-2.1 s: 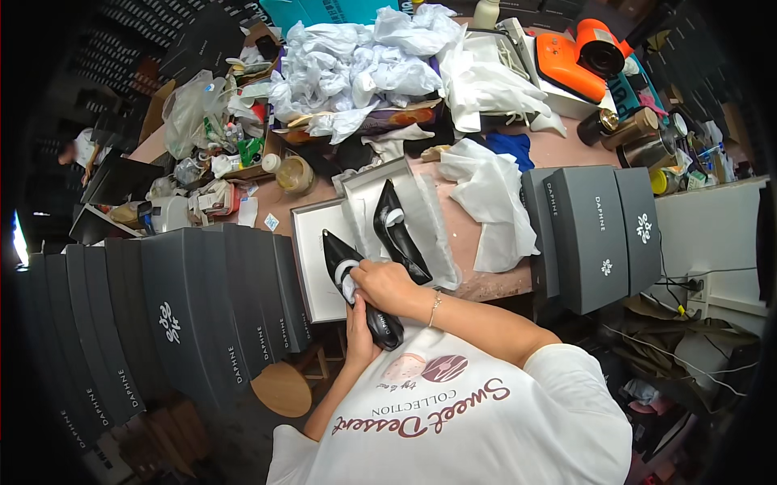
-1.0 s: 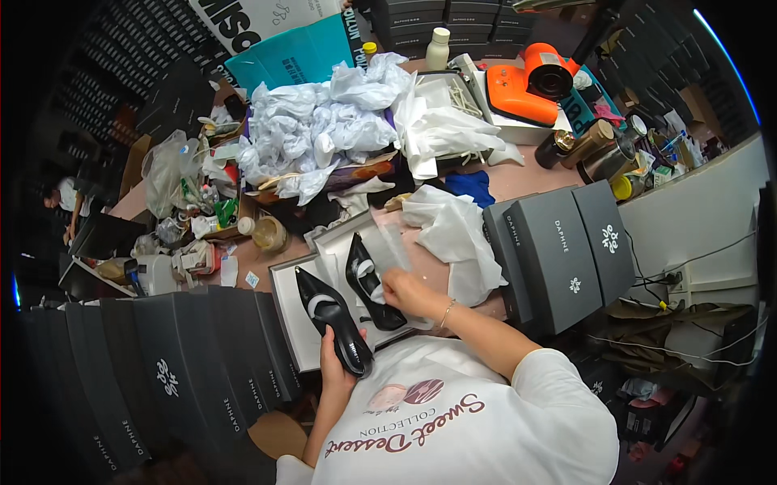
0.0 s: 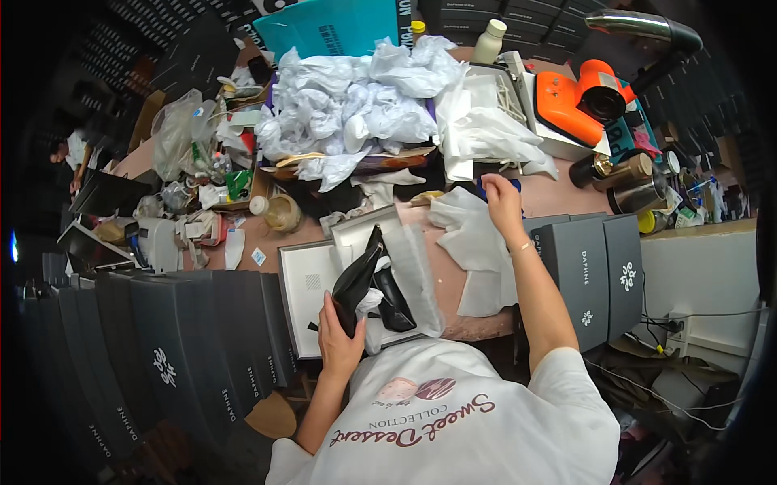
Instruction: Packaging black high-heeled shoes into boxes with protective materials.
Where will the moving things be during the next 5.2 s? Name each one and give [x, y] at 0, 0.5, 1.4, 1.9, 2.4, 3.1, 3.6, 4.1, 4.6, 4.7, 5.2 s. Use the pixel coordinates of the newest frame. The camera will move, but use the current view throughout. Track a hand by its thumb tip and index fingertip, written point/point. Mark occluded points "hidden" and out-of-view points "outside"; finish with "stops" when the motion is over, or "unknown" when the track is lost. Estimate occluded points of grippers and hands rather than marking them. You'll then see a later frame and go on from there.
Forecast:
black high-heeled shoe: [354, 283] [349, 305] [363, 294] [387, 285] [386, 293] [385, 288] [390, 277] [369, 307] [365, 310] [369, 308] [351, 313]
white toe insert card: hidden hidden hidden [418, 314] [394, 318] [390, 323] [387, 293] [356, 305] [352, 299] [360, 297] [339, 305]
left hand: [363, 320]/[323, 291] [356, 310]/[338, 291] [361, 304]/[361, 287] [400, 309]/[399, 292] [355, 310]/[397, 291] [367, 310]/[388, 291] [384, 307]/[396, 287] [363, 313]/[380, 310] [344, 319]/[363, 304] [349, 318]/[370, 306] [324, 315]/[367, 315]
right hand: [489, 183]/[485, 178] [466, 188]/[466, 187] [492, 204]/[494, 202] [427, 318]/[436, 282] [397, 319]/[397, 291] [399, 323]/[402, 304] [394, 318]/[388, 308] [371, 299]/[371, 292] [367, 313]/[364, 303] [374, 315]/[373, 311] [402, 264]/[399, 253]

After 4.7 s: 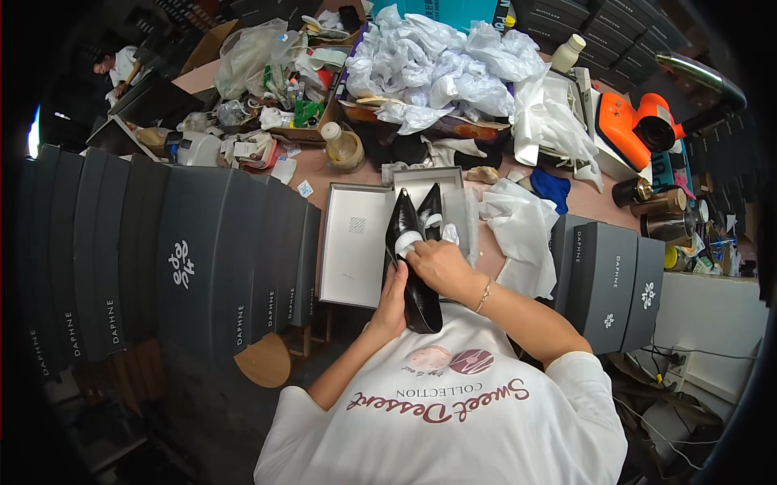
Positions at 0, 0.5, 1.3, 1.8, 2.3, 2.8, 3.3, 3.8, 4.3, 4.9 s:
black high-heeled shoe: [410, 262] [391, 263] [413, 250] [358, 232] [343, 233] stops
black high-heeled shoe: [431, 215] [431, 215] [431, 215] [429, 235] [404, 249] [381, 262] [425, 259] [436, 262] [437, 275] [433, 263]
crumpled white tissue wad: [450, 233] [436, 234] [411, 236] hidden hidden hidden hidden hidden hidden hidden
white toe insert card: [409, 245] [388, 247] hidden hidden hidden hidden hidden hidden hidden hidden
crumpled white tissue wad: hidden hidden hidden hidden [434, 263] [431, 256] [419, 255] [428, 237] hidden hidden
left hand: [397, 261]/[416, 256] [371, 253]/[412, 265] [423, 266]/[417, 247] [356, 243]/[337, 228] [393, 257]/[395, 242] [387, 266]/[380, 247] [424, 278]/[409, 240] [432, 280]/[419, 241] [408, 234]/[443, 253] [406, 242]/[434, 247]
right hand: [418, 266]/[420, 261] [452, 227]/[451, 215] [415, 244]/[422, 238] [422, 279]/[430, 234] [395, 330]/[379, 315] [434, 269]/[433, 257] [427, 258]/[428, 248] [427, 237]/[439, 211] [526, 228]/[549, 203] [469, 155]/[473, 150]

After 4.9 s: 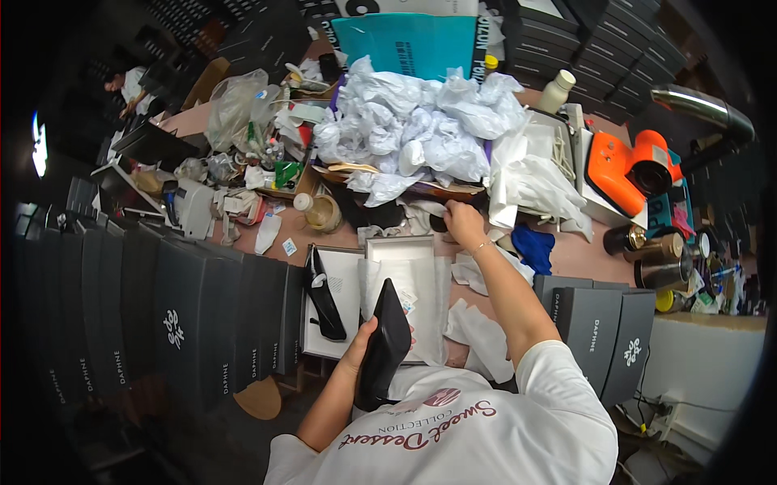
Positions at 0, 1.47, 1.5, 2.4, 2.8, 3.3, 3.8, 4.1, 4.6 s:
black high-heeled shoe: [384, 344] [383, 343] [380, 343] [370, 369] [373, 364] [369, 361] [377, 363] [375, 365] [371, 367]
black oval sponge: hidden hidden hidden [476, 222] [478, 259] [455, 276] [455, 276] [455, 276] [463, 268]
black oval sponge: hidden hidden hidden hidden hidden hidden [489, 254] [484, 250] [455, 235]
white wrapping sheet: [478, 270] [478, 270] [478, 270] [478, 270] [478, 270] [478, 270] [466, 309] [480, 301] [480, 301]
white wrapping sheet: [481, 337] [481, 337] [481, 337] [481, 337] [481, 337] [481, 337] [472, 354] [479, 348] [479, 348]
left hand: [370, 315]/[403, 314] [369, 313]/[405, 311] [366, 314]/[403, 311] [356, 335]/[393, 335] [358, 330]/[395, 330] [351, 328]/[386, 329] [363, 329]/[395, 331] [358, 334]/[390, 333] [353, 333]/[387, 333]
right hand: [444, 215]/[449, 209] [452, 203]/[459, 188] [452, 201]/[459, 186] [472, 229]/[492, 213] [499, 275]/[496, 272] [489, 286]/[502, 263] [457, 330]/[459, 325] [491, 257]/[497, 254] [471, 240]/[468, 240]

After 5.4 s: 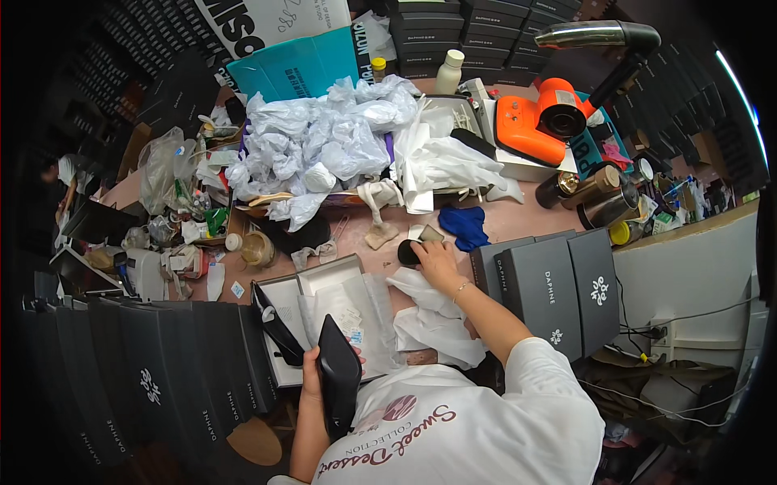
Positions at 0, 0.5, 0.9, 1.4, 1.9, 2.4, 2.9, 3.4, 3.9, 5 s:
black high-heeled shoe: [338, 373] [332, 370] [324, 375] [342, 387] [323, 348] [327, 365] [276, 327] [265, 330] [287, 306] [312, 343]
black oval sponge: [410, 252] [338, 248] [304, 244] [319, 340] [313, 380] [337, 406] [318, 354] [342, 352] [326, 340] [380, 310]
left hand: [313, 344]/[347, 340] [302, 347]/[336, 328] [288, 347]/[325, 328] [311, 345]/[348, 339] [282, 321]/[318, 311] [292, 345]/[332, 332] [275, 318]/[295, 308] [256, 332]/[288, 316] [280, 310]/[315, 303] [318, 338]/[330, 329]
right hand: [420, 267]/[415, 247] [356, 256]/[348, 236] [316, 241]/[309, 229] [325, 349]/[328, 344] [330, 390]/[322, 384] [348, 403]/[333, 400] [351, 368]/[331, 363] [374, 359]/[351, 353] [355, 358]/[335, 350] [403, 315]/[395, 296]

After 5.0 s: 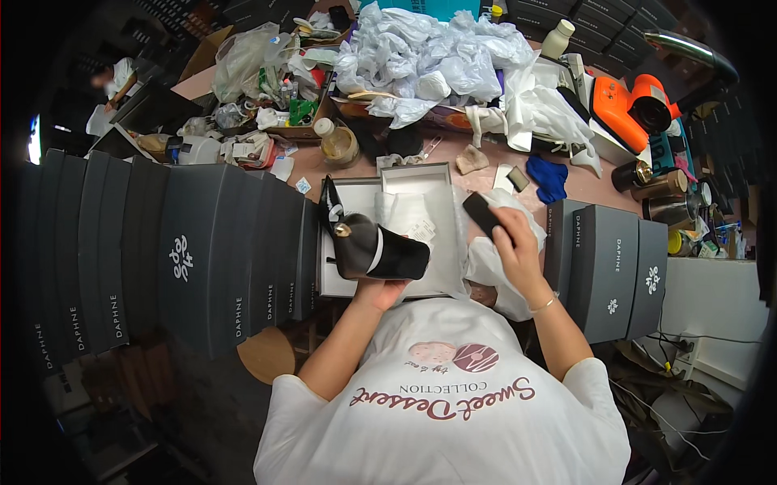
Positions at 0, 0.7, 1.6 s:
black high-heeled shoe: [379, 250] [382, 241] [414, 250]
left hand: [388, 245]/[401, 240] [401, 236]/[412, 231] [391, 233]/[423, 222]
right hand: [495, 231]/[491, 211] [436, 273]/[422, 249] [425, 279]/[417, 275]

